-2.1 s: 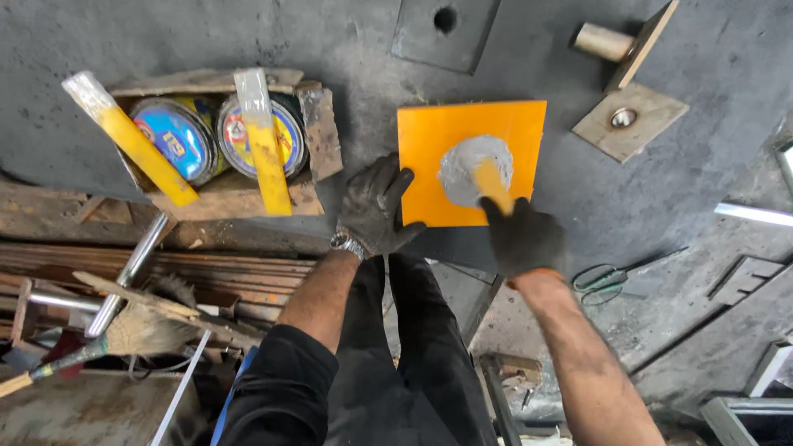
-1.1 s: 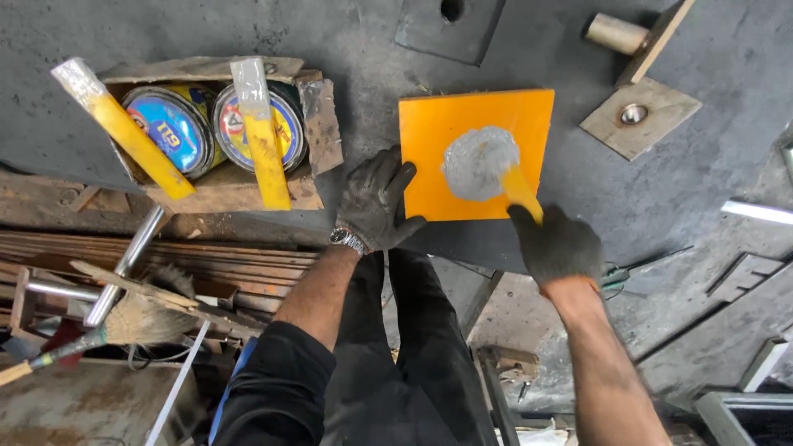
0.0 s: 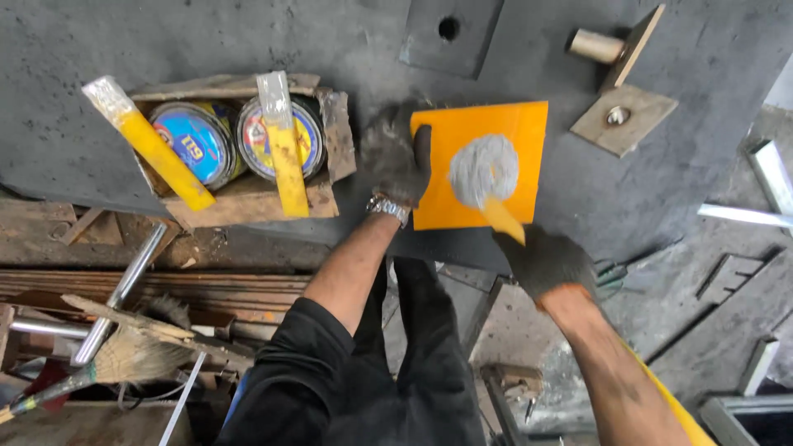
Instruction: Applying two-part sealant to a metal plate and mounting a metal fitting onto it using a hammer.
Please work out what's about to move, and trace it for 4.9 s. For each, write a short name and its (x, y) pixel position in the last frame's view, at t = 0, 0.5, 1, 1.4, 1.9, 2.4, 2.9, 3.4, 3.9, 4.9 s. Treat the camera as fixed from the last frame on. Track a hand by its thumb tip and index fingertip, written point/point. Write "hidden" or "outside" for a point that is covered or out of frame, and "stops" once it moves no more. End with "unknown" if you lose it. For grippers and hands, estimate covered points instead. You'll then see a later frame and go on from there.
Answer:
long yellow spreader stick: (513, 230) (539, 242) (560, 252) (565, 269) (570, 265) (619, 253) (588, 240) (623, 261) stops
orange square mixing board: (478, 166) (485, 195) (494, 190) stops
metal fitting with square flange: (622, 119) (622, 119) (622, 119) (657, 116) (631, 145) (453, 159) (372, 225) (440, 318) (430, 368) (448, 384)
left hand: (429, 129)/(413, 100) (446, 151)/(439, 120) (452, 150)/(437, 120) (668, 149)/(629, 120) (614, 156)/(589, 154) (435, 183)/(431, 163) (355, 249)/(357, 230) (433, 368)/(424, 312) (420, 412)/(435, 348) outside/(425, 417)
right hand: (497, 228)/(526, 245) (516, 246)/(540, 249) (538, 264)/(544, 255) (522, 286)/(526, 265) (523, 278)/(524, 269) (547, 241)/(555, 233) (554, 236)/(570, 219) (419, 314)/(422, 275) (435, 358)/(428, 320) (410, 339)/(405, 322)

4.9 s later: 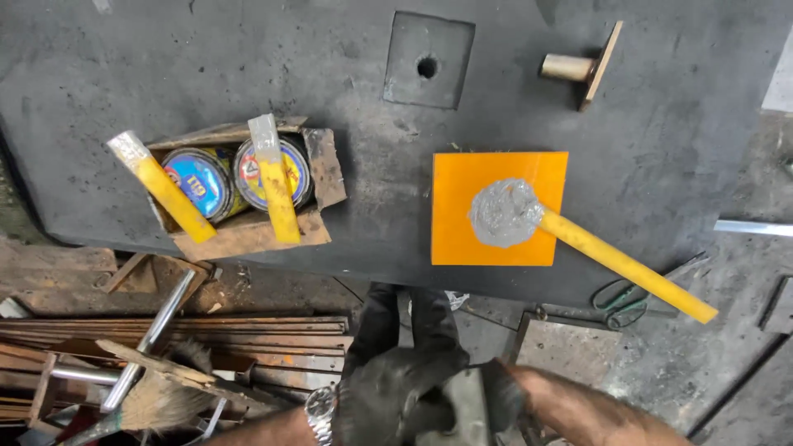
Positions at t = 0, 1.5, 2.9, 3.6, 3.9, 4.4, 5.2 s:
long yellow spreader stick: (617, 261) (537, 279) (545, 331) (526, 389) outside hidden hidden
metal fitting with square flange: (467, 406) (432, 279) (435, 247) (473, 231) (464, 279) outside outside
left hand: outside/(429, 427) (422, 276)/(430, 262) (436, 276)/(417, 251) (458, 258)/(462, 214) (425, 321)/(439, 253) outside outside
right hand: (433, 366)/(427, 349) (525, 300)/(540, 280) (555, 334)/(523, 324) (524, 376)/(543, 332) outside/(605, 430) outside outside

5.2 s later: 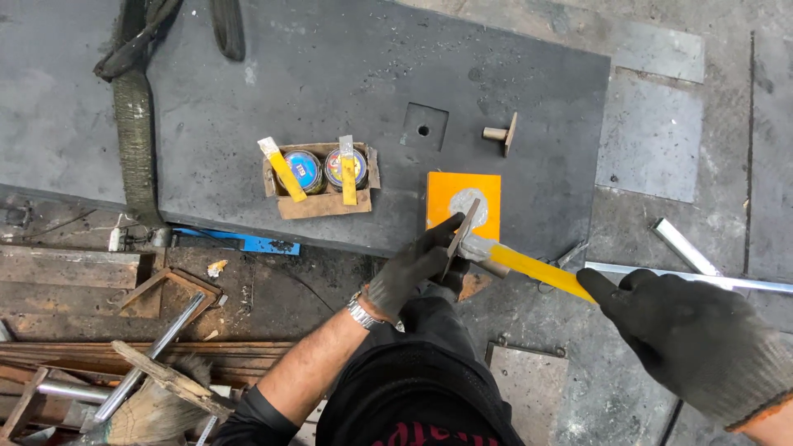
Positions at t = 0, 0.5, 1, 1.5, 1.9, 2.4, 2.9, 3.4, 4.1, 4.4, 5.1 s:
long yellow spreader stick: (577, 287) (586, 293) (575, 288) (588, 294) (585, 291) (580, 289) (576, 289) (587, 286) (595, 293) (597, 314) (604, 321)
metal fitting with square flange: (471, 245) (472, 248) (463, 249) (466, 263) (469, 253) (466, 256) (465, 251) (464, 255) (464, 241) (461, 231) (456, 241)
left hand: (445, 252)/(458, 222) (450, 267)/(458, 246) (444, 246)/(456, 253) (447, 305)/(459, 260) (453, 280)/(457, 233) (452, 254)/(460, 245) (455, 287)/(466, 238) (455, 270)/(462, 255) (452, 261)/(457, 244) (441, 254)/(462, 236) (405, 240)/(459, 239)
right hand: (633, 316)/(591, 274) (615, 320)/(585, 272) (636, 311)/(580, 273) (645, 324)/(599, 284) (613, 321)/(582, 274) (634, 329)/(590, 277) (630, 324)/(588, 279) (665, 323)/(605, 281) (658, 323)/(600, 281) (614, 341)/(582, 292) (617, 349)/(583, 298)

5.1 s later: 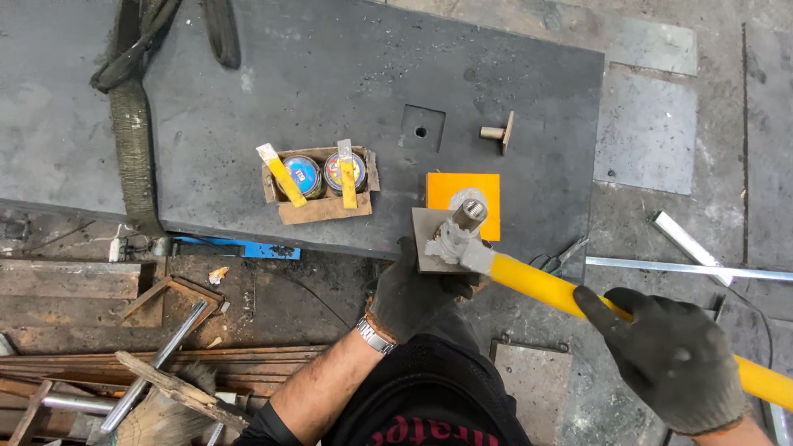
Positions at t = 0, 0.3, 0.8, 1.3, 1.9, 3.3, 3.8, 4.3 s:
long yellow spreader stick: (602, 310) (586, 306) (561, 314) (553, 320) (560, 317) (537, 330) (550, 333) (546, 335)
metal fitting with square flange: (451, 235) (455, 235) (445, 225) (445, 220) (442, 211) (458, 223) (458, 226) (461, 234)
left hand: (399, 236)/(454, 233) (400, 235)/(459, 232) (453, 263)/(453, 238) (444, 265)/(443, 237) (434, 249)/(439, 250) (460, 270)/(455, 235) (420, 241)/(448, 233) (407, 240)/(443, 232)
right hand: (616, 337)/(581, 288) (594, 327)/(585, 282) (574, 336)/(556, 291) (565, 340)/(549, 296) (576, 338)/(562, 299) (545, 358)/(542, 308) (550, 359)/(555, 312) (544, 362)/(550, 313)

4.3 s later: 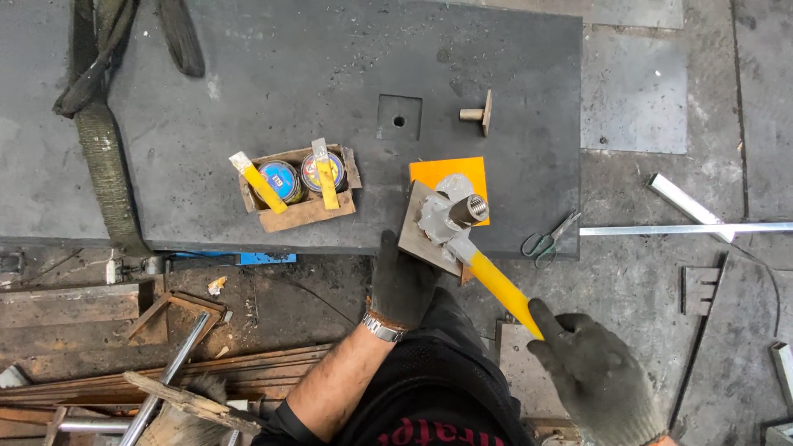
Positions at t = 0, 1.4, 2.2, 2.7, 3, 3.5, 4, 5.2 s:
long yellow spreader stick: (533, 321) (494, 246) (457, 240) (505, 269) (528, 278) (530, 265) (589, 273) (568, 292)
metal fitting with square flange: (441, 224) (403, 227) (403, 239) (414, 219) (437, 195) (467, 186) (486, 196) (485, 190)
left hand: (385, 235)/(422, 224) (388, 247)/(399, 230) (388, 260)/(399, 251) (404, 243)/(409, 225) (429, 224)/(431, 204) (468, 223)/(467, 204) (481, 236)/(484, 215) (457, 211)/(474, 195)
right hand: (533, 349)/(536, 298) (493, 254)/(495, 242) (458, 248)/(460, 234) (500, 243)/(486, 251) (531, 256)/(512, 264) (533, 274)/(531, 260) (593, 284)/(589, 260) (564, 312)/(571, 274)

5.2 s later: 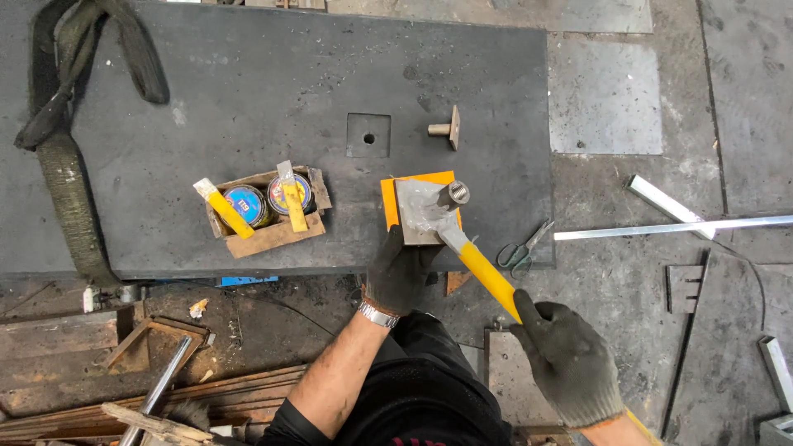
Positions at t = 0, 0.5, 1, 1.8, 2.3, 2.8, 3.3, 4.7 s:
long yellow spreader stick: (517, 310) (530, 305) (516, 324) (520, 313) (503, 311) (504, 299) (507, 240) (496, 243)
metal fitting with square flange: (431, 211) (428, 221) (433, 220) (420, 218) (396, 228) (384, 240) (365, 236) (363, 165)
left hand: (404, 234)/(422, 216) (417, 253)/(429, 238) (430, 257)/(431, 235) (389, 241)/(409, 241) (363, 241)/(390, 222) (346, 248)/(375, 233) (335, 240)/(362, 225) (358, 176)/(349, 155)
right hand: (514, 331)/(518, 291) (527, 321)/(533, 284) (516, 340)/(514, 298) (518, 339)/(518, 298) (502, 328)/(500, 295) (491, 314)/(483, 283) (492, 241)/(490, 221) (481, 186)/(492, 181)

